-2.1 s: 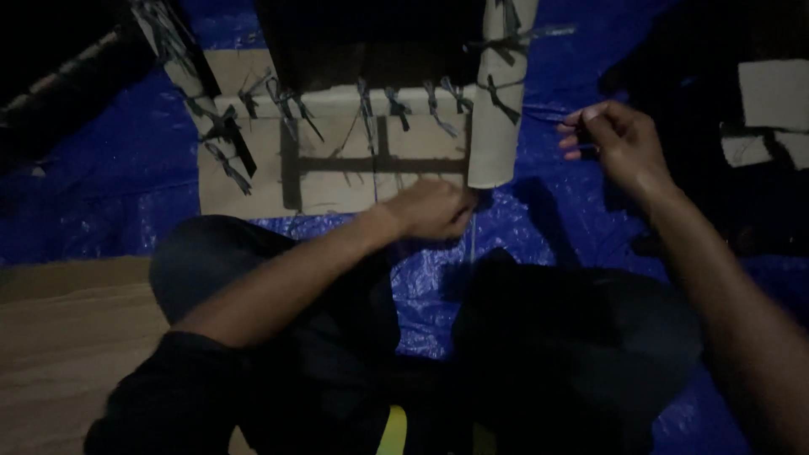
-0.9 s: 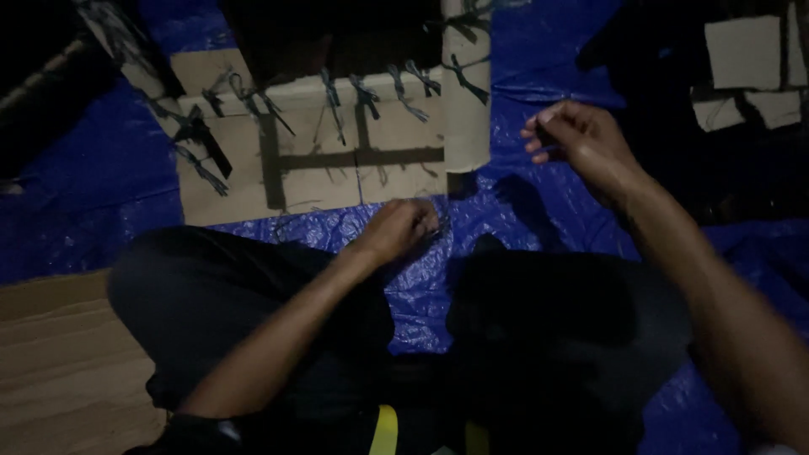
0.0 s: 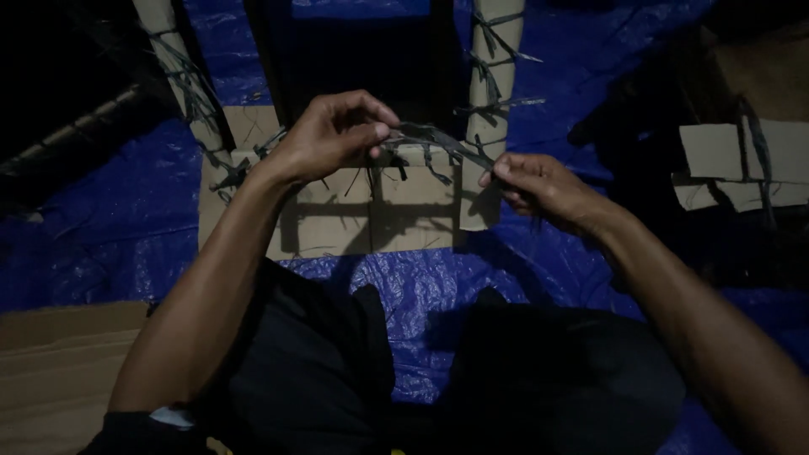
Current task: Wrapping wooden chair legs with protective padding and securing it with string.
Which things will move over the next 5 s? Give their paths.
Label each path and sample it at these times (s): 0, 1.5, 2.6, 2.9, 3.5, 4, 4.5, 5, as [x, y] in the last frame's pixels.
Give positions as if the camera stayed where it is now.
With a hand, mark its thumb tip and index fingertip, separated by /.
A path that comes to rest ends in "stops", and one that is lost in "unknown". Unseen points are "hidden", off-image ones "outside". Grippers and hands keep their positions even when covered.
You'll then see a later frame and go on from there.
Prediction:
grey-blue plastic string piece: [445, 140] [450, 153] [499, 160] [497, 156] [507, 175] [458, 191] [444, 186] [447, 181]
left hand: [386, 130]/[393, 125] [396, 151]/[396, 139] [476, 180]/[475, 180] [452, 172]/[450, 185] [445, 198]/[440, 188] [458, 187]/[461, 192] [436, 195]/[435, 198] [441, 188]/[441, 179]
right hand: [494, 172]/[482, 188] [521, 150]/[511, 155] [531, 153]/[524, 160] [556, 135]/[548, 144] [572, 168]/[569, 169] [510, 165]/[506, 169] [515, 176]/[520, 174] [490, 187]/[481, 174]

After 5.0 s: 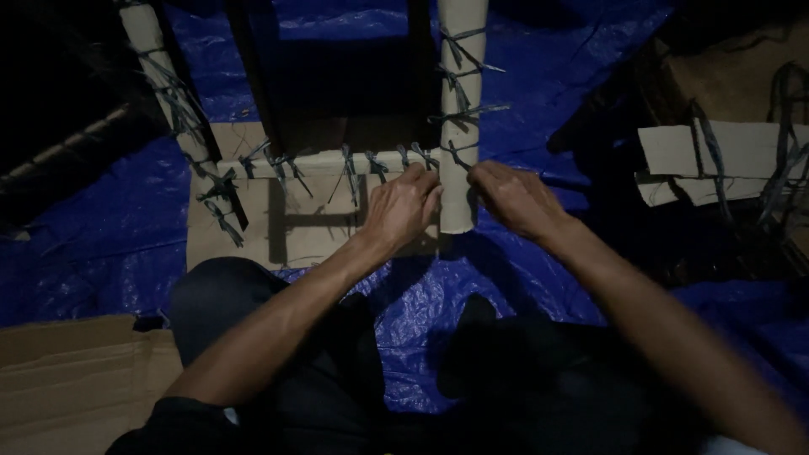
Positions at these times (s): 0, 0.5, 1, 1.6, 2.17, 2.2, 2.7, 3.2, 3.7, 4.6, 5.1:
grey-blue plastic string piece: [441, 185] [457, 179] [471, 179] [459, 176] [456, 179] [456, 179] [460, 183] [461, 186] [460, 185] stops
left hand: [435, 191]/[435, 182] [450, 190]/[448, 180] [468, 178]/[465, 170] [452, 181]/[452, 169] [447, 182]/[441, 177] [447, 183]/[441, 177] [448, 189]/[445, 181] [449, 189]/[449, 179] [453, 179]/[446, 179] [453, 181]/[447, 180] [459, 176]/[452, 178]
right hand: [483, 191]/[474, 178] [463, 175]/[468, 171] [469, 191]/[462, 168] [462, 170]/[458, 172] [465, 178]/[462, 175] [465, 178]/[462, 176] [465, 171]/[467, 172] [463, 185]/[469, 182] [471, 184]/[474, 186] [469, 186]/[471, 179] [467, 179]/[473, 178]

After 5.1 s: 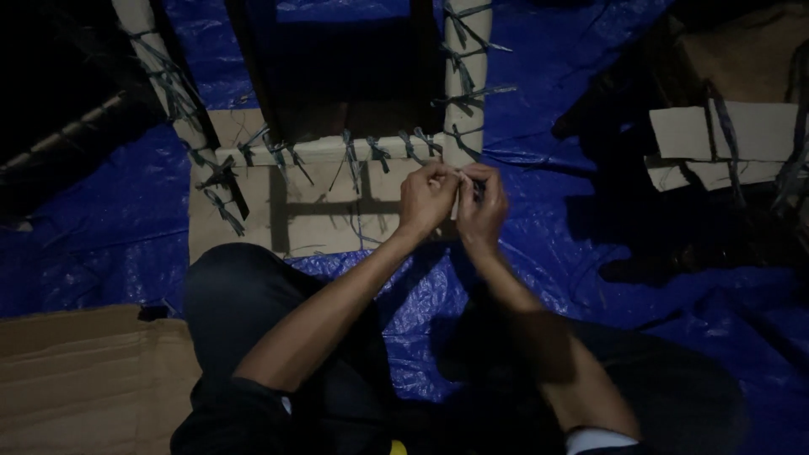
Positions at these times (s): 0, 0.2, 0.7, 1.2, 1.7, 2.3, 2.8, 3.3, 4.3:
grey-blue plastic string piece: [459, 176] [459, 174] [465, 177] [432, 174] [464, 188] [455, 183] [456, 186] [449, 175] [451, 180]
left hand: [456, 171]/[449, 174] [456, 166]/[455, 174] [453, 180]/[446, 174] [422, 181]/[422, 182] [450, 194]/[462, 171] [450, 186]/[456, 174] [454, 191]/[455, 183] [440, 167]/[453, 158] [440, 177]/[448, 173]
right hand: [464, 174]/[469, 173] [464, 173]/[470, 175] [479, 179]/[480, 167] [509, 169]/[508, 171] [469, 195]/[467, 191] [465, 187]/[465, 174] [461, 187]/[449, 171] [457, 173]/[448, 175] [456, 173]/[455, 180]

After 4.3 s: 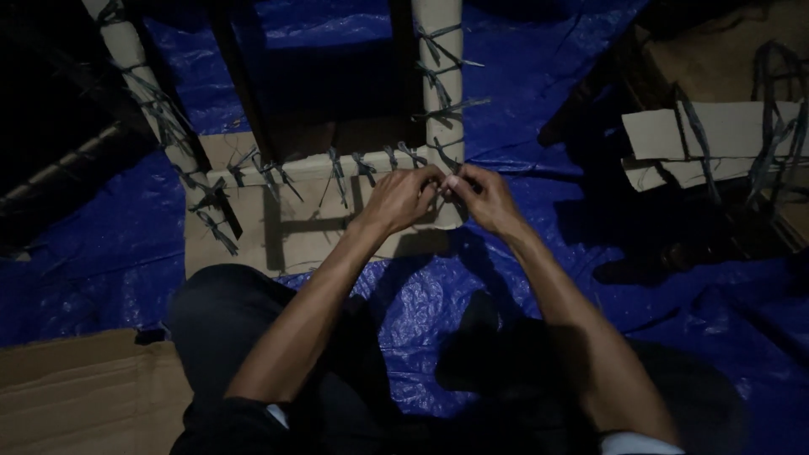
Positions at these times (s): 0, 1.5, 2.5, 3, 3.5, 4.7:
left hand: [433, 184]/[440, 181] [429, 187]/[430, 188] [441, 191]/[439, 177] [435, 186]/[433, 182] [436, 199]/[433, 197] [449, 193]/[443, 164]
right hand: [448, 181]/[448, 187] [483, 196]/[483, 195] [456, 186]/[457, 183] [471, 187]/[466, 182] [451, 177]/[454, 175] [457, 177]/[456, 179]

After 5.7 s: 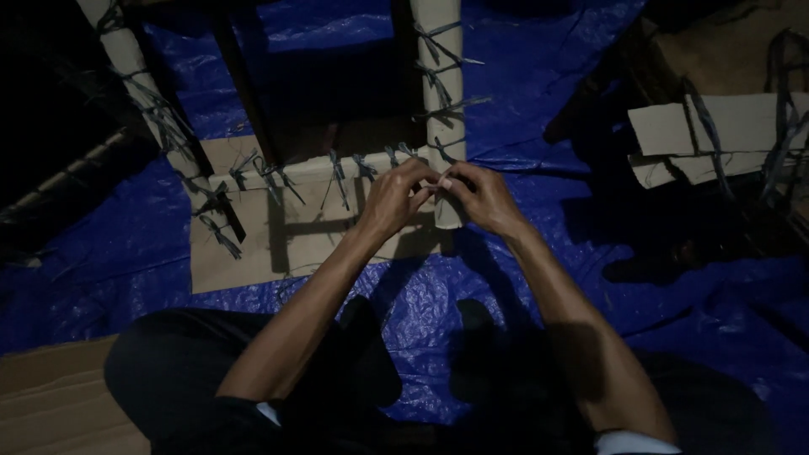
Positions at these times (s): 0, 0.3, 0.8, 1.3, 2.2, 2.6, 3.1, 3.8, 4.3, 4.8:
grey-blue plastic string piece: [439, 186] [440, 185] [439, 184] [441, 179] [460, 165] stops
thin grey-blue plastic string piece: hidden hidden hidden hidden hidden hidden [424, 266] [498, 209] [411, 184] [419, 183]
left hand: [434, 188]/[439, 179] [438, 188]/[439, 180] [436, 183]/[432, 179] [433, 177]/[431, 175] [403, 216]/[403, 212] [392, 267]/[391, 258] [404, 276]/[399, 256] [435, 211]/[441, 213] [426, 181]/[436, 181] [386, 171]/[398, 188]
right hand: [445, 181]/[445, 182] [444, 184]/[446, 183] [443, 187]/[445, 177] [450, 195]/[453, 184] [502, 205]/[509, 207] [454, 256]/[451, 258] [446, 268]/[443, 266] [503, 202]/[501, 201] [470, 185]/[461, 172] [479, 189]/[487, 194]

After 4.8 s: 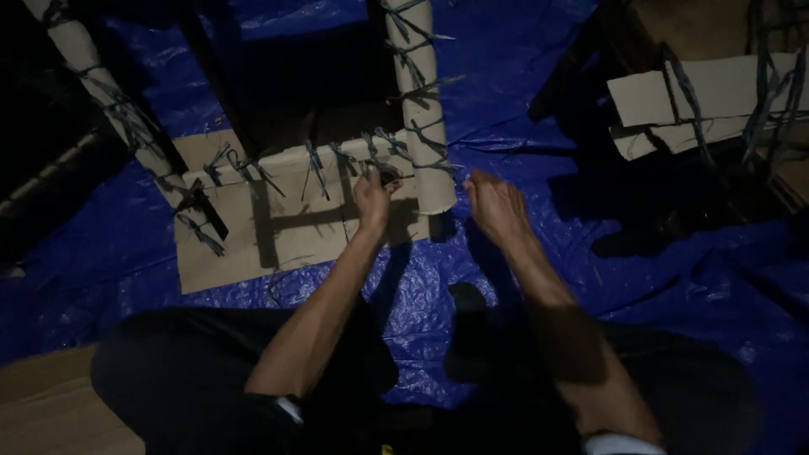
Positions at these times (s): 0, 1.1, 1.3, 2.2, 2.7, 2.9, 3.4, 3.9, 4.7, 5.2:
thin grey-blue plastic string piece: [407, 177] [422, 195] [430, 198] [423, 197] [425, 195] [431, 196] [433, 189] [443, 190] [432, 186] [433, 186]
left hand: [373, 164]/[387, 182] [419, 212]/[423, 199] [424, 200]/[430, 186] [421, 200]/[420, 193] [422, 186]/[427, 195] [426, 188]/[429, 203] [422, 178]/[427, 183] [422, 173]/[427, 178] [429, 189]/[427, 189] [426, 191]/[421, 176]
right hand: [467, 183]/[476, 188] [431, 194]/[430, 188] [434, 203]/[431, 192] [431, 204]/[425, 198] [435, 202]/[432, 195] [437, 202]/[435, 195] [445, 197]/[447, 191] [457, 195]/[458, 195] [438, 181]/[437, 178] [437, 186]/[437, 184]

